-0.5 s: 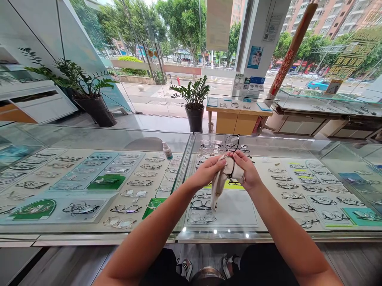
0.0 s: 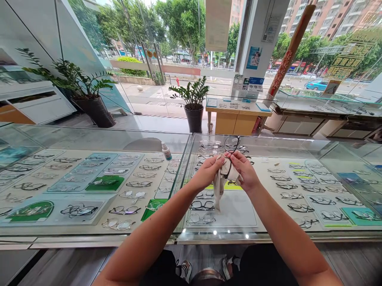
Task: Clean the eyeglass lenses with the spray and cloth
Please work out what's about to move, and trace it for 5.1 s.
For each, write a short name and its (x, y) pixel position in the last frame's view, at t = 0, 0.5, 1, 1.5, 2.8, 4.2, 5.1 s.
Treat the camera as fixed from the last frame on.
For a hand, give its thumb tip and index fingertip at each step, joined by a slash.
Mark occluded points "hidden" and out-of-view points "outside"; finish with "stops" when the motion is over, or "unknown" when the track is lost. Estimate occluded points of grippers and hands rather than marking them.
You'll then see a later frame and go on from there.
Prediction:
black-framed eyeglasses: (228, 155) (228, 156) (228, 155) (230, 155) (229, 155) (243, 148) (231, 156)
beige cleaning cloth: (220, 180) (219, 180) (219, 179) (220, 179) (221, 178) (218, 172) (137, 189)
left hand: (227, 157)/(231, 162) (227, 157)/(231, 162) (230, 160)/(231, 159) (229, 165)/(235, 159) (227, 162)/(233, 162) (216, 148)/(216, 160) (155, 166)/(147, 169)
right hand: (230, 157)/(229, 156) (230, 158)/(229, 156) (229, 157)/(228, 157) (232, 155)/(233, 155) (233, 155)/(232, 155) (247, 146)/(245, 150) (236, 159)/(234, 161)

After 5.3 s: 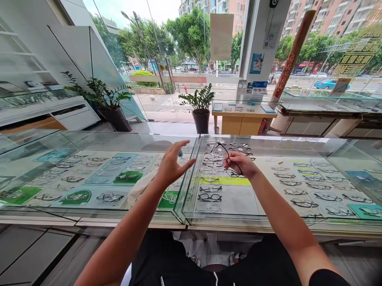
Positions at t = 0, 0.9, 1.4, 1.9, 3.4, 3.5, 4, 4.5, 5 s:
black-framed eyeglasses: (226, 156) (223, 164) (219, 151) (235, 132) (222, 110) stops
left hand: (195, 159)/(189, 142) (218, 166)/(214, 149) (211, 156)/(203, 137) (225, 138)/(212, 111) (216, 117)/(197, 102) (216, 117)/(196, 102) (216, 117)/(196, 99) (216, 117)/(195, 101) (218, 118)/(200, 103)

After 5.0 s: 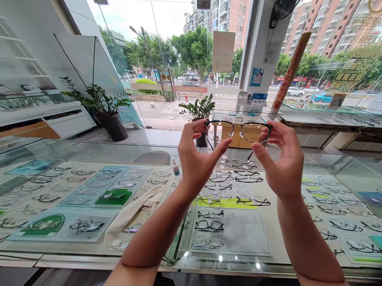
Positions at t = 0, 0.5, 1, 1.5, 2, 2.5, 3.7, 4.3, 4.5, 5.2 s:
black-framed eyeglasses: (238, 130) (239, 131) (238, 131) (237, 132) (235, 132) (235, 131) (236, 133) (238, 133) (238, 133) (237, 144)
left hand: (230, 141)/(208, 123) (232, 141)/(211, 125) (231, 142)/(208, 123) (233, 145)/(211, 123) (232, 145)/(210, 120) (230, 141)/(208, 118) (227, 140)/(208, 121) (230, 143)/(211, 122) (230, 142)/(212, 122) (236, 152)/(236, 130)
right hand: (252, 144)/(267, 122) (255, 144)/(270, 120) (253, 144)/(266, 120) (243, 143)/(254, 121) (241, 143)/(250, 124) (243, 143)/(255, 123) (282, 128)/(266, 138) (269, 130)/(258, 126) (269, 130)/(257, 126) (249, 150)/(248, 151)

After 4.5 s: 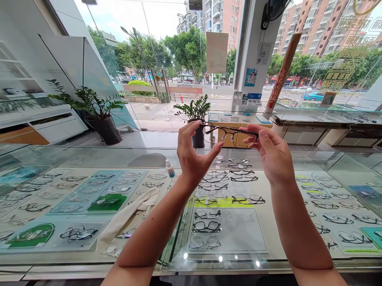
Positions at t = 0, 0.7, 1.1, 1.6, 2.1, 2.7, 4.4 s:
black-framed eyeglasses: (229, 133) (229, 145) (231, 146) (232, 145) (233, 142) (242, 155) (251, 168)
left hand: (222, 143)/(202, 123) (228, 152)/(226, 131) (230, 157)/(230, 133) (230, 156)/(224, 128) (234, 149)/(232, 152) (235, 158)/(234, 161) (249, 172)/(244, 173)
right hand: (259, 130)/(247, 126) (241, 150)/(239, 151) (241, 152)/(241, 156) (238, 149)/(236, 152) (234, 148)/(231, 150) (256, 144)/(250, 148) (276, 150)/(275, 161)

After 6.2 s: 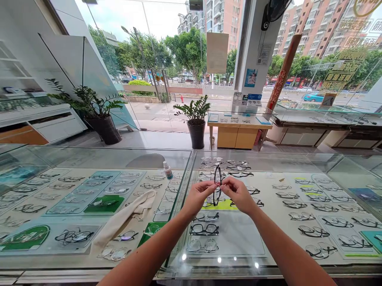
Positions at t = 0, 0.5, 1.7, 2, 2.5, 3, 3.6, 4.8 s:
black-framed eyeglasses: (217, 185) (214, 182) (219, 181) (212, 173) (215, 177) (222, 180) (231, 176) (225, 183)
small spray bottle: (168, 170) (168, 170) (168, 170) (168, 170) (168, 170) (168, 170) (168, 170) (202, 193)
left hand: (218, 185)/(220, 186) (215, 182)/(214, 185) (216, 184)/(217, 186) (207, 176)/(208, 176) (211, 180)/(212, 180) (220, 190)/(221, 190) (176, 166)/(172, 160) (198, 173)/(204, 197)
right hand: (220, 186)/(222, 190) (236, 173)/(234, 173) (226, 183)/(227, 183) (229, 180)/(232, 180) (226, 185)/(227, 178) (215, 193)/(213, 185) (222, 185)/(221, 180) (225, 187)/(217, 192)

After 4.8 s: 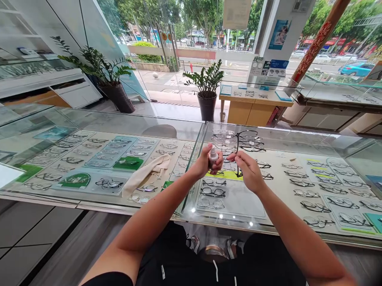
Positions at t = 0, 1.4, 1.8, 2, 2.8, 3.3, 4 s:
black-framed eyeglasses: (238, 153) (245, 150) (245, 151) (245, 150) (247, 151) (247, 152) (250, 148)
beige cleaning cloth: (144, 174) (144, 174) (144, 174) (144, 174) (148, 181) (144, 180) (234, 167)
small spray bottle: (214, 159) (200, 142) (180, 137) stops
left hand: (211, 139)/(215, 163) (203, 136)/(203, 141) (186, 138)/(183, 135) (186, 139)/(184, 136) (162, 160)/(158, 152) (167, 165)/(157, 168) (233, 141)/(228, 141)
right hand: (237, 157)/(229, 160) (244, 151)/(236, 156) (243, 151)/(236, 156) (244, 151)/(237, 156) (247, 152)/(242, 157) (245, 152)/(238, 157) (249, 149)/(242, 152)

